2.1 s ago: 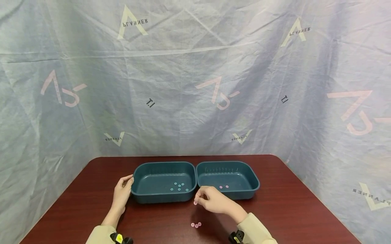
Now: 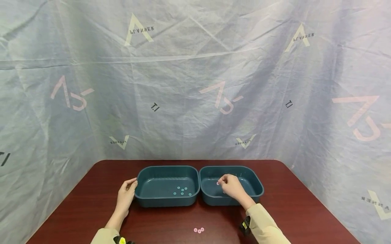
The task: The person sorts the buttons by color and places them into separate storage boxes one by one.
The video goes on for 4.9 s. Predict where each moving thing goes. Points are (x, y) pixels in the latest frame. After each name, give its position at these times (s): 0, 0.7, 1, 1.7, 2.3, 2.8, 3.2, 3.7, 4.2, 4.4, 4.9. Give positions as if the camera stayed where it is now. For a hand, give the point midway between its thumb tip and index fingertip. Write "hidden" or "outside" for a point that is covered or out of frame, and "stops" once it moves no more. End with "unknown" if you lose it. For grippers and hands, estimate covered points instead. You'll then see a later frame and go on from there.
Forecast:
right hand: (220, 183) (223, 180) (225, 180) (225, 179) (220, 183) (210, 189) (205, 195) (200, 202) (198, 209) (197, 211) (197, 214)

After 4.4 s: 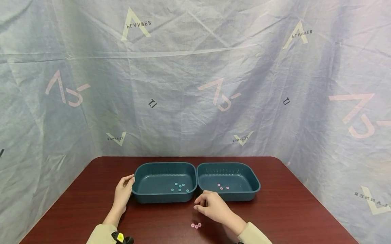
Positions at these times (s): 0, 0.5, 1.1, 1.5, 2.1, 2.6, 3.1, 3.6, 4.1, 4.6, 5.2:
small pink button: (192, 225) (192, 225) (192, 225) (192, 225) (193, 225) (192, 222) (193, 215) (196, 206) (200, 198) (203, 194) (211, 187)
right hand: (195, 207) (194, 210) (192, 219) (191, 226) (193, 225) (194, 221) (195, 215) (198, 207) (200, 198) (205, 193) (212, 188)

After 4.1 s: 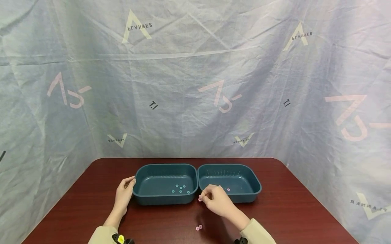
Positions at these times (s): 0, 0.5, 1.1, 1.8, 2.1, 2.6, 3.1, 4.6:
small pink button: (200, 199) (204, 195) (212, 189) (221, 184) (225, 183) (231, 182) (234, 181) (234, 190)
right hand: (201, 199) (206, 195) (213, 189) (222, 185) (228, 185) (234, 184) (239, 184) (237, 181)

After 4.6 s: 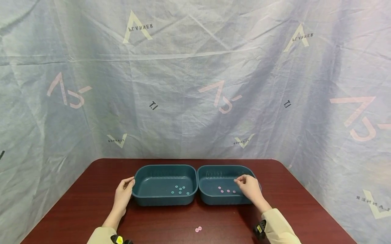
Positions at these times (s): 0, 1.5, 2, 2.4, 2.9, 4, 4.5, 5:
right hand: (237, 182) (205, 198) (201, 206) (200, 211) (200, 218) (200, 227) (200, 230) (201, 226)

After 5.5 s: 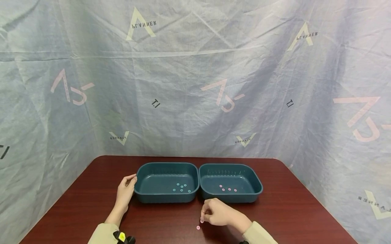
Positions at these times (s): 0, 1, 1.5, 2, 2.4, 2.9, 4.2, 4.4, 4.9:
small pink button: (202, 220) (205, 198) (208, 188) (215, 184) (218, 183) (219, 183) (218, 191) stops
right hand: (204, 220) (206, 198) (210, 189) (215, 185) (219, 184) (220, 183) (216, 183) (214, 186) (207, 195)

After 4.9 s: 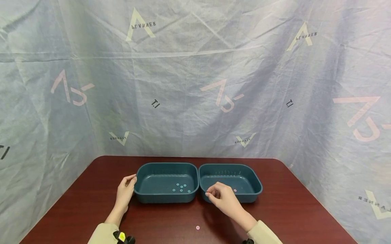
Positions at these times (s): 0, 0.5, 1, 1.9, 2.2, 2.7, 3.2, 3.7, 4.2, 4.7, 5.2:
small pink button: (198, 228) (198, 228) (198, 228) (198, 228) (198, 227) (198, 227) (199, 223) (200, 210) (203, 197) (210, 186) (216, 183)
right hand: (206, 195) (199, 208) (196, 222) (197, 229) (197, 230) (198, 226) (199, 221) (201, 210) (203, 197) (211, 186) (218, 183)

